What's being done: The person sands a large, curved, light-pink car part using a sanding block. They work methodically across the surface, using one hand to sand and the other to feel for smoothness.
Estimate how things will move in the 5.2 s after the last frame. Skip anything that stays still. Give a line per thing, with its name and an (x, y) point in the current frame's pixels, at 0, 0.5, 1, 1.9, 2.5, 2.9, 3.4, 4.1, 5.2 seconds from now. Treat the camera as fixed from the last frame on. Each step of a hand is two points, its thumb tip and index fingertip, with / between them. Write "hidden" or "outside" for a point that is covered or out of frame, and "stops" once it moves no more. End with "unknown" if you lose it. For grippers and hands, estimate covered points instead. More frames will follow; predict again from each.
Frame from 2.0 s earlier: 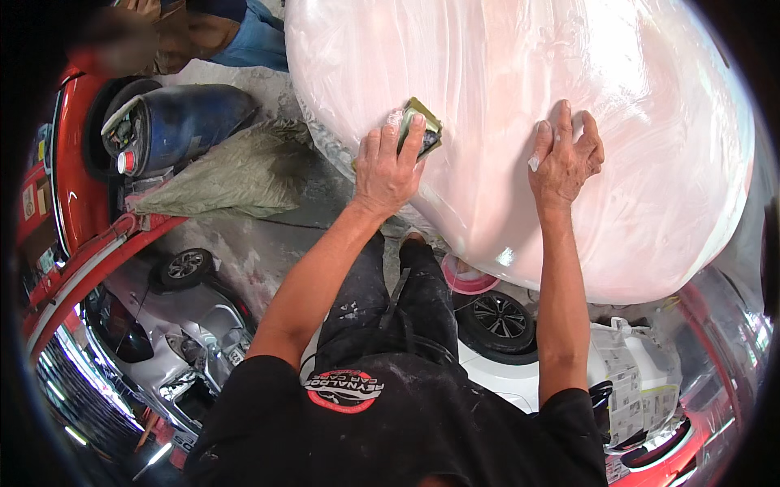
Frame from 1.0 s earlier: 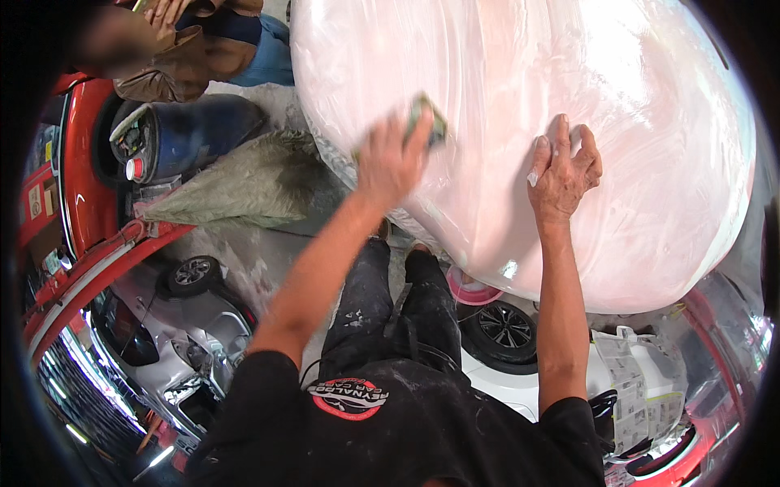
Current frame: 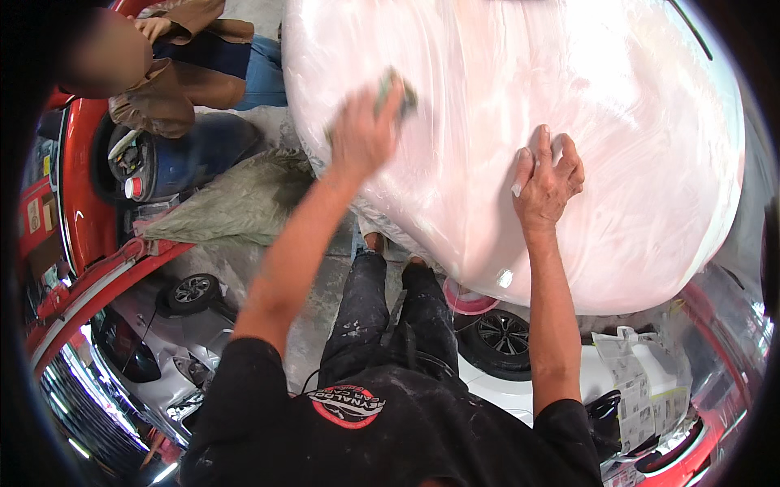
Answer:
small sanding block wrapped in olive-green sandpaper: (388, 100) (387, 74) (371, 39) (387, 72) (317, 34) (402, 37) (313, 35) (398, 87) outside
left hand: (394, 121)/(398, 87) (401, 90)/(404, 57) (382, 55)/(381, 27) (396, 87)/(405, 58) (381, 12)/outside (401, 54)/(404, 28) (380, 2)/outside (403, 99)/(405, 68) outside

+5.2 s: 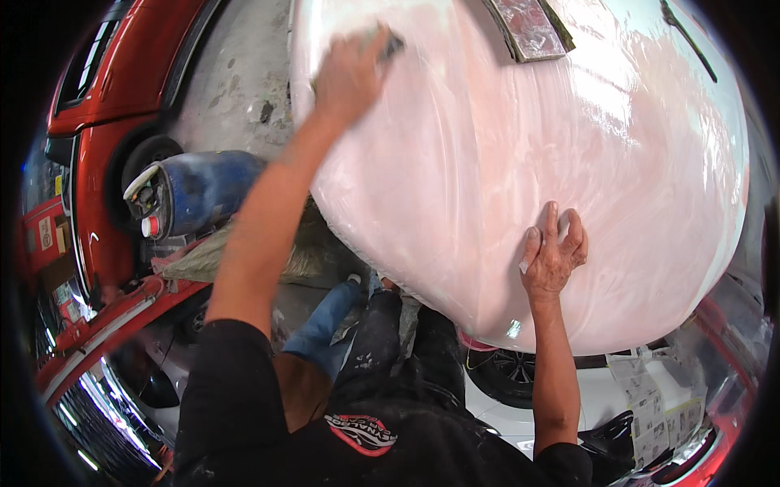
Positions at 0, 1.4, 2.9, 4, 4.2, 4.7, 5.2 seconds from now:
small sanding block wrapped in olive-green sandpaper: (380, 49) (342, 18) (381, 72) (439, 260) (418, 124) (414, 131) (426, 176)
left hand: (389, 60)/(389, 30) (380, 1)/outside (391, 88)/(389, 53) (440, 243)/(454, 223) (427, 154)/(431, 124) (414, 142)/(417, 109) (431, 197)/(438, 172)

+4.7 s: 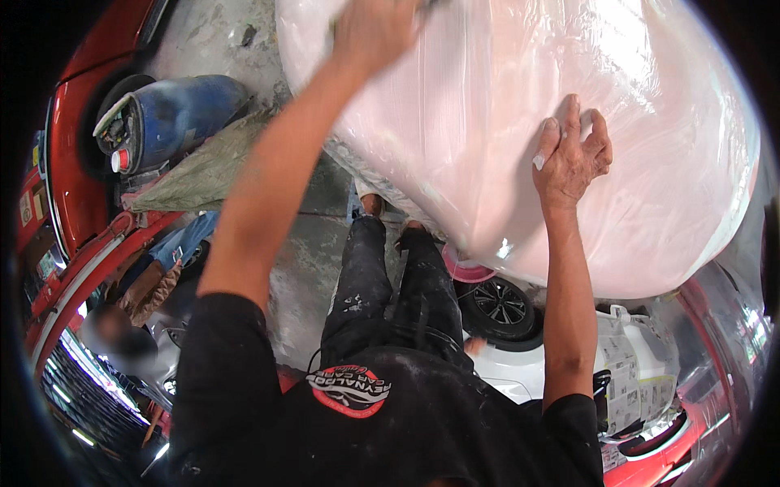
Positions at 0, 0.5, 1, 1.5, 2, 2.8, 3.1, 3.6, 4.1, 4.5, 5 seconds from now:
small sanding block wrapped in olive-green sandpaper: (417, 5) (426, 53) (452, 79) (407, 42) (381, 2) (399, 8) outside outside outside outside outside
left hand: (415, 17)/outside (430, 79)/(442, 48) (450, 100)/(468, 72) (415, 58)/(426, 31) (390, 18)/outside (407, 20)/outside outside outside outside outside outside
right hand: (546, 122)/(564, 101) (550, 122)/(566, 101) (551, 123)/(569, 101) (557, 125)/(575, 102) (556, 130)/(576, 107) (551, 137)/(571, 114) (539, 133)/(560, 109) (546, 135)/(565, 112) (549, 136)/(567, 114) (549, 137)/(568, 113) (558, 135)/(576, 110)

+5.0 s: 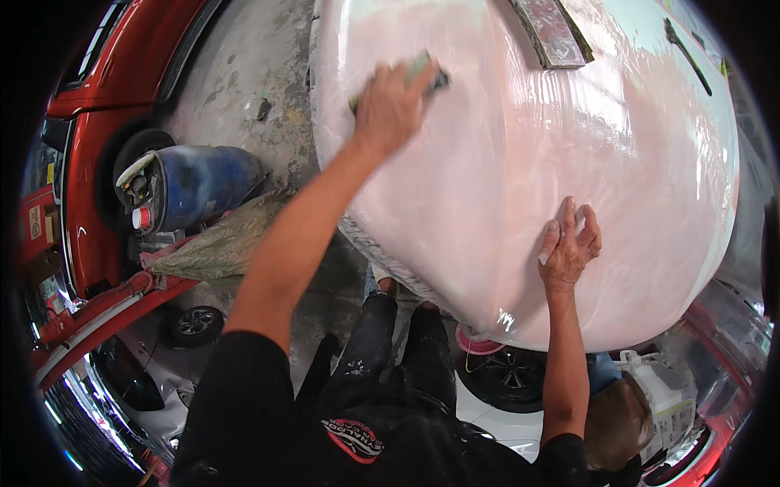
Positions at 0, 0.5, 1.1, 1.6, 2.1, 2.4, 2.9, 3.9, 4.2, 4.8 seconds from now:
small sanding block wrapped in olive-green sandpaper: (418, 78) (293, 233) (290, 293) (300, 270) (362, 254) (442, 213) (464, 96) (401, 12) (406, 62) (393, 11)
left hand: (424, 97)/(430, 62) (304, 245)/(288, 221) (299, 300)/(285, 280) (308, 281)/(295, 257) (369, 266)/(355, 235) (445, 235)/(446, 202) (471, 130)/(477, 96) (409, 38)/(411, 6) (409, 74)/(416, 39) (402, 34)/(403, 5)
right hand: (554, 224)/(567, 200) (397, 220)/(433, 163) outside (408, 241)/(451, 183) (440, 319)/(463, 276) (518, 210)/(552, 167) (512, 195)/(541, 154) (507, 200)/(539, 161) (513, 202)/(544, 165) unknown

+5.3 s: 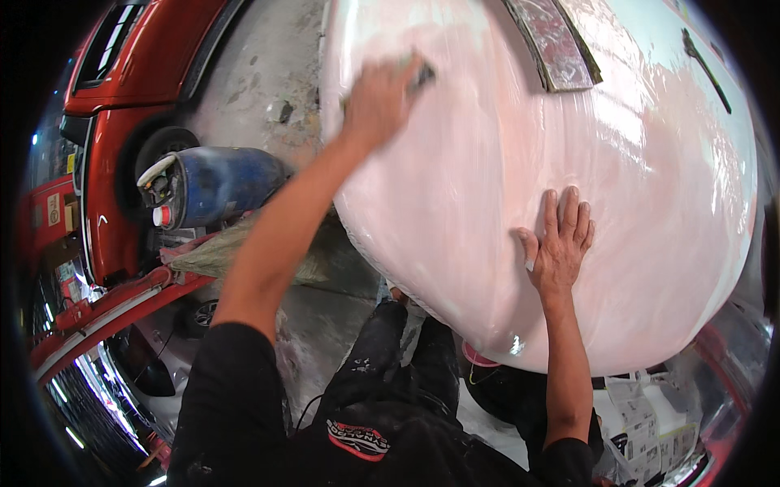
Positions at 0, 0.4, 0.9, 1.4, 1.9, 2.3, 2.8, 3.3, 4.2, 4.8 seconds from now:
small sanding block wrapped in olive-green sandpaper: (409, 77) (384, 51) (380, 93) (376, 59) (374, 44) (412, 63) (392, 2) (451, 205) (532, 332) (534, 320)
left hand: (422, 89)/(420, 55) (397, 68)/(392, 38) (389, 100)/(392, 63) (372, 69)/(376, 37) (373, 60)/(376, 27) (413, 77)/(422, 41) (398, 11)/outside (461, 225)/(460, 188) (513, 97)/(474, 47) (514, 252)/(490, 178)
right hand: (520, 228)/(553, 195) (519, 227)/(550, 194) (523, 229)/(555, 195) (515, 232)/(550, 195) (500, 226)/(534, 187) (518, 225)/(550, 192) (512, 223)/(543, 188) (526, 216)/(555, 184) (521, 339)/(551, 318) (525, 327)/(553, 303)

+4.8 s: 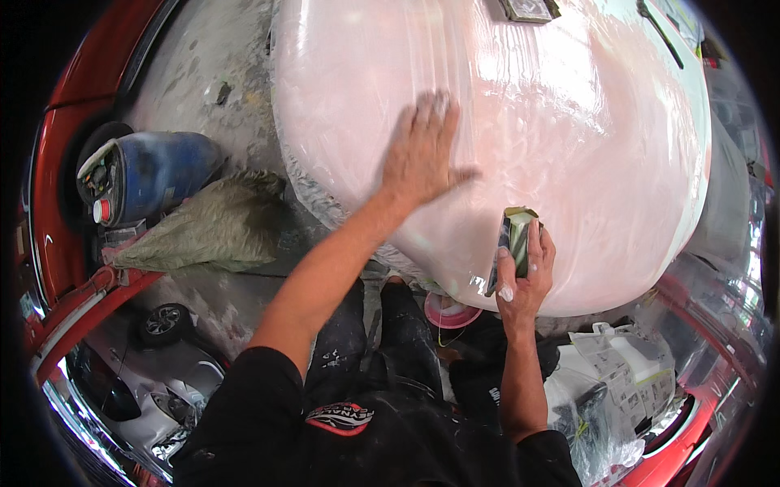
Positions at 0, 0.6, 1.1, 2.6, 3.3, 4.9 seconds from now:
small sanding block wrapped in olive-green sandpaper: (514, 243) (478, 245) (421, 164) (394, 45) outside outside
left hand: (482, 175)/(451, 103) (462, 73)/(428, 17) outside outside unknown
right hand: (505, 254)/(532, 222) (464, 259)/(485, 227) (414, 196)/(414, 158) (394, 58)/(380, 21) (396, 20)/outside (400, 9)/outside

